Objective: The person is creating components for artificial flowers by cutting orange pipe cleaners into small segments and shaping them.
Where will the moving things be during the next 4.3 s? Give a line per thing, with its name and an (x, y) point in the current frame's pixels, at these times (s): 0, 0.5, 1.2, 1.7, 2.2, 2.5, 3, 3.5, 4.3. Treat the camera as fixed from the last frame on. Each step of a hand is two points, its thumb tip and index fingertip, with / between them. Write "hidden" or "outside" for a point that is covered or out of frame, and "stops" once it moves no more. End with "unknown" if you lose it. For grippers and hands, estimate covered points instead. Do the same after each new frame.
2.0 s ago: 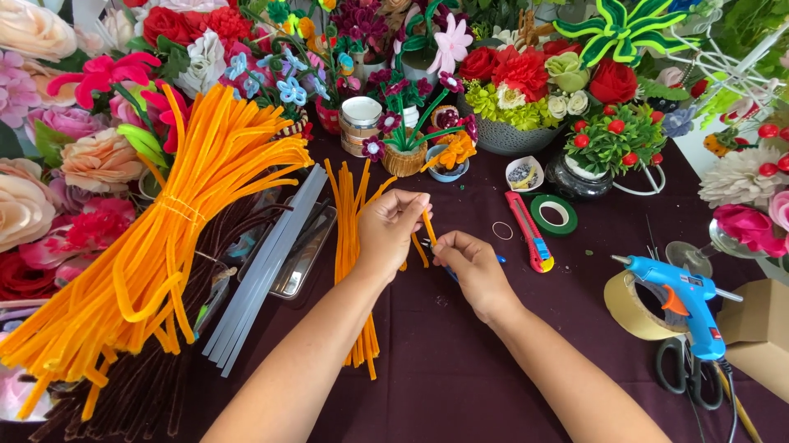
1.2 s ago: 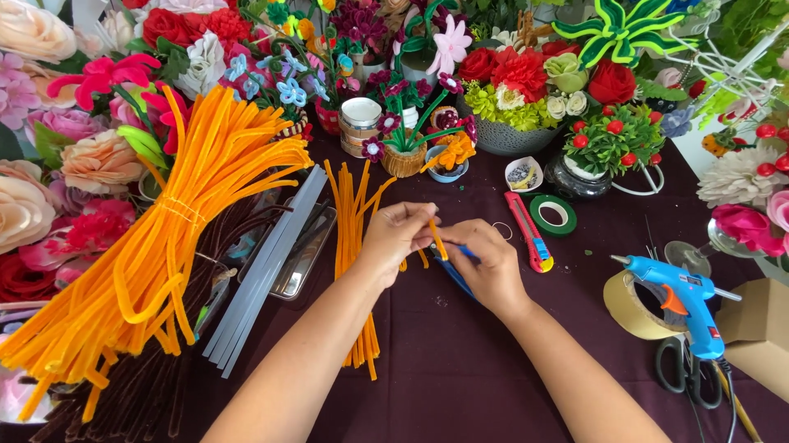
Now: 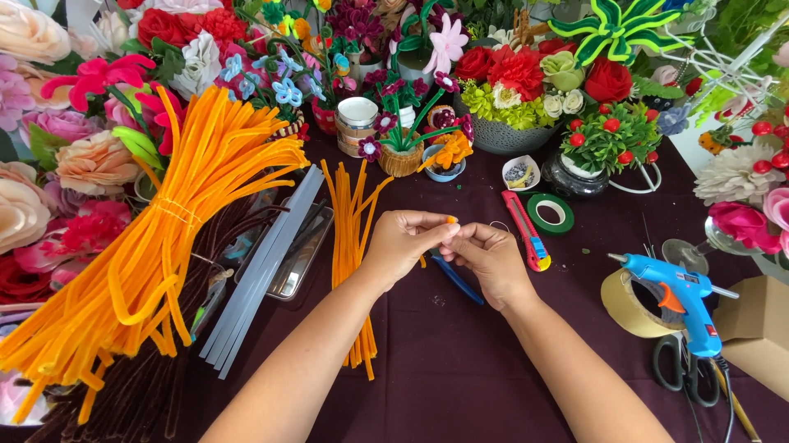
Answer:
short orange pipe cleaner segment: (450, 224) (443, 218) (444, 215) (443, 224) (434, 214) (426, 222) (420, 224) (416, 220) (423, 224)
left hand: (455, 231)/(455, 217) (448, 219)/(450, 205) (449, 218)/(450, 209) (445, 231)/(445, 220) (431, 219)/(435, 214) (424, 234)/(428, 228) (416, 223)/(421, 221) stops
right hand: (443, 238)/(448, 241) (445, 231)/(436, 242) (446, 228)/(439, 236) (440, 224)/(441, 217) (436, 204)/(435, 200) (431, 220)/(429, 217) (420, 232)/(418, 227) (419, 234)/(409, 229) (421, 233)/(418, 234)

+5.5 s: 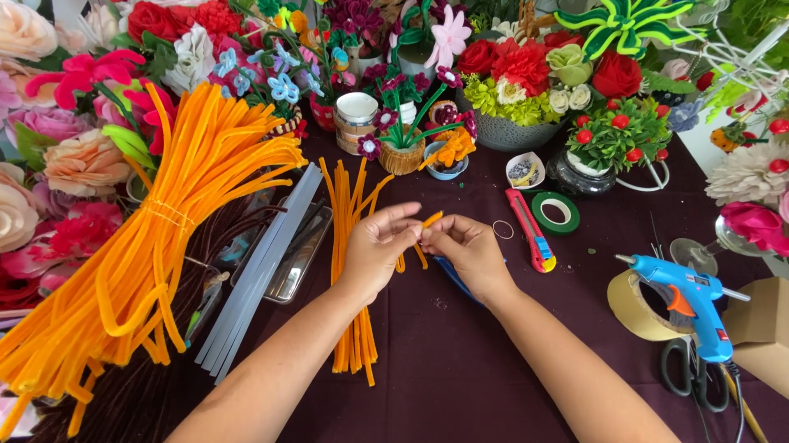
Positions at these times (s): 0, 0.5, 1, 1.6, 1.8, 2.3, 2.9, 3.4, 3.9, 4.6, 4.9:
short orange pipe cleaner segment: (429, 223) (432, 218) (431, 220) (429, 220) (429, 220) (426, 232) (423, 237) (420, 237) (423, 235) (413, 271) (411, 274)
left hand: (419, 230)/(418, 203) (421, 222)/(421, 205) (423, 227)/(426, 215) (424, 231)/(423, 216) (424, 232)/(423, 217) (425, 238)/(429, 224) (420, 238)/(428, 231) (416, 244)/(425, 235) (418, 243)/(424, 233) (410, 269)/(420, 263) (408, 272)/(418, 269)
right hand: (423, 234)/(425, 233) (432, 224)/(428, 227) (429, 227)/(425, 232) (426, 227)/(425, 228) (423, 228)/(423, 229) (438, 226)/(435, 223) (431, 232)/(429, 233) (436, 229)/(430, 233) (438, 229)/(439, 233) (426, 282)/(416, 279) (422, 285)/(421, 281)

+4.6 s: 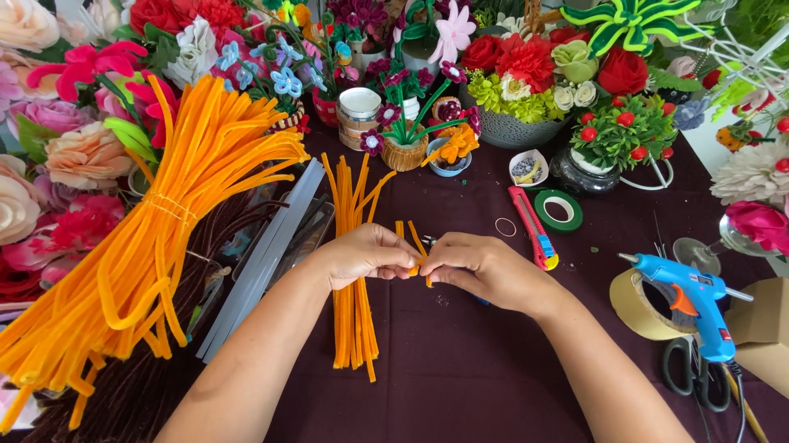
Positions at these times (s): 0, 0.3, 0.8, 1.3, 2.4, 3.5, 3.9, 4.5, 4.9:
short orange pipe cleaner segment: (415, 268) (412, 271) (418, 263) (420, 248) (423, 237) (434, 222) stops
left hand: (412, 266)/(422, 261) (410, 269)/(420, 266) (413, 261)/(423, 255) (416, 251)/(425, 241) (423, 234)/(427, 230) (425, 222)/(429, 221) (429, 229)/(437, 224) (428, 228)/(439, 228) (433, 237)/(440, 236)
right hand: (428, 280)/(419, 276) (424, 282)/(423, 278) (428, 261)/(422, 262) (427, 246)/(426, 244) (432, 236)/(430, 233) (430, 224)/(429, 226) (439, 228)/(436, 232) (443, 218)/(436, 223) (440, 220)/(434, 225)

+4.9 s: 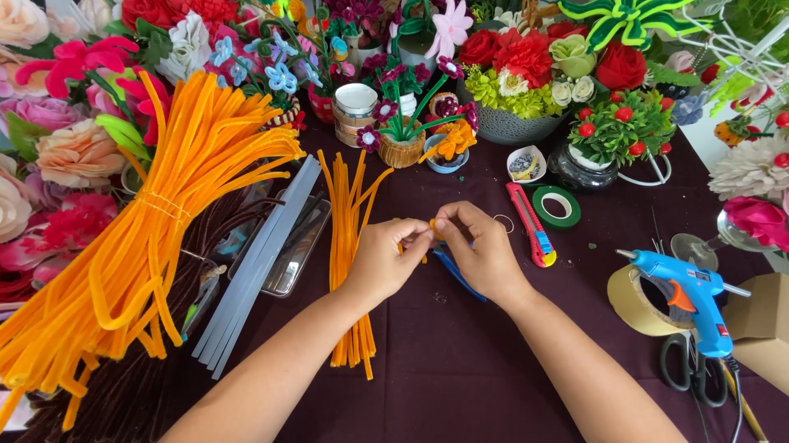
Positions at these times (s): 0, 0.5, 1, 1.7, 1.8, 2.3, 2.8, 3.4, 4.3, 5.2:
short orange pipe cleaner segment: (433, 224) (434, 230) (431, 224) (429, 225) (430, 223) (433, 220) (432, 217) (429, 221) (432, 245) (428, 226)
left hand: (430, 234)/(437, 234) (425, 230)/(435, 232) (426, 229)/(435, 227) (427, 223)/(433, 224) (424, 222)/(430, 224) (423, 221)/(424, 229) (426, 223)/(428, 226) (424, 230)/(429, 215) (432, 254)/(437, 248) (428, 235)/(434, 231)
right hand: (437, 218)/(431, 222) (437, 227)/(432, 223) (435, 222)/(435, 214) (429, 222)/(429, 218) (428, 220)/(427, 217) (435, 222)/(428, 223) (432, 223)/(429, 221) (432, 230)/(431, 208) (440, 246)/(429, 229) (431, 226)/(428, 229)

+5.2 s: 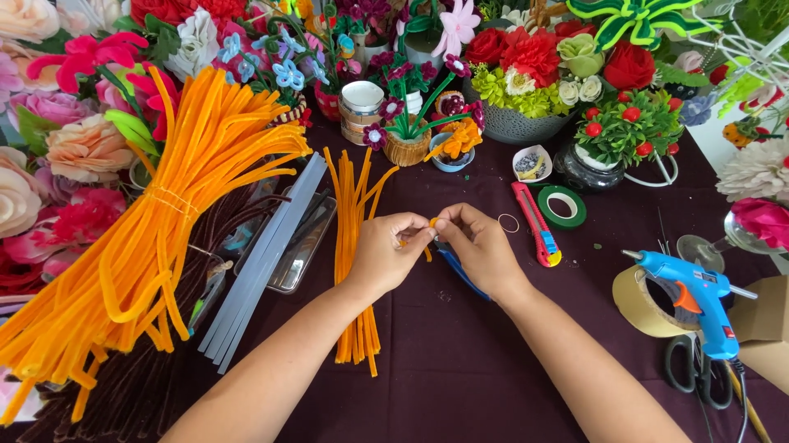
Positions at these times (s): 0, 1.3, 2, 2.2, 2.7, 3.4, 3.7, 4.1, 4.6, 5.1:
short orange pipe cleaner segment: (433, 223) (462, 219) stops
short orange pipe cleaner segment: (428, 253) (428, 253) (417, 222) (412, 226) (402, 216) (398, 217) (416, 233) (424, 223) (429, 217) (428, 226)
left hand: (432, 232)/(438, 228) (396, 211)/(404, 198) (420, 215)/(418, 204) (416, 210)/(418, 204) (403, 198)/(400, 185) (399, 196)/(398, 189) (425, 217)/(421, 210) (423, 216)/(418, 202) (421, 219)/(429, 204) (433, 219)/(430, 208)
right hand: (436, 223)/(433, 227) (472, 211)/(470, 206) (429, 238)/(430, 239) (419, 244)/(417, 242) (425, 237)/(418, 240) (433, 227)/(422, 218) (423, 243)/(419, 240) (415, 231)/(413, 234) (425, 228)/(427, 227) (417, 235)/(421, 231)

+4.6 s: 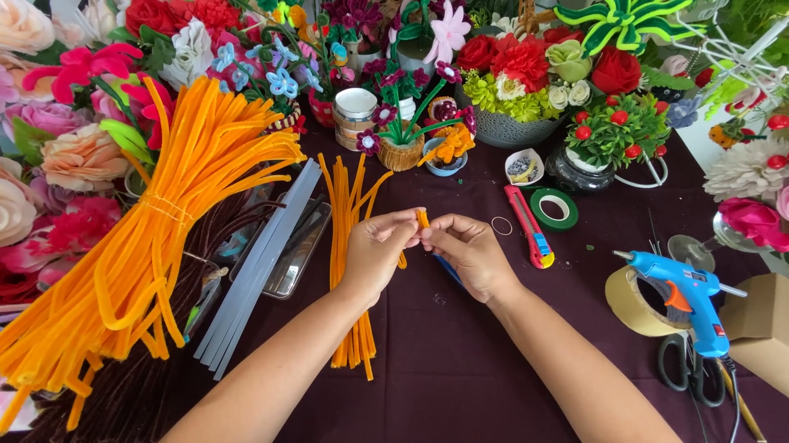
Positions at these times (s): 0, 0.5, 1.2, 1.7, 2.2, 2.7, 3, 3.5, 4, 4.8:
left hand: (416, 222)/(423, 208) (427, 223)/(425, 212) (416, 216)/(416, 213) (420, 226)/(421, 224) (426, 227)/(426, 224) (413, 221)/(417, 223) (422, 225)/(423, 226) (424, 232)/(426, 232) (418, 223)/(419, 232) (420, 225)/(423, 226)
right hand: (420, 232)/(422, 231) (412, 238)/(416, 235) (412, 237)/(411, 239) (413, 239)/(413, 235) (412, 237)/(416, 233) (417, 233)/(419, 229) (419, 233)/(423, 224) (433, 219)/(430, 216) (442, 218)/(430, 211) (427, 230)/(417, 228)

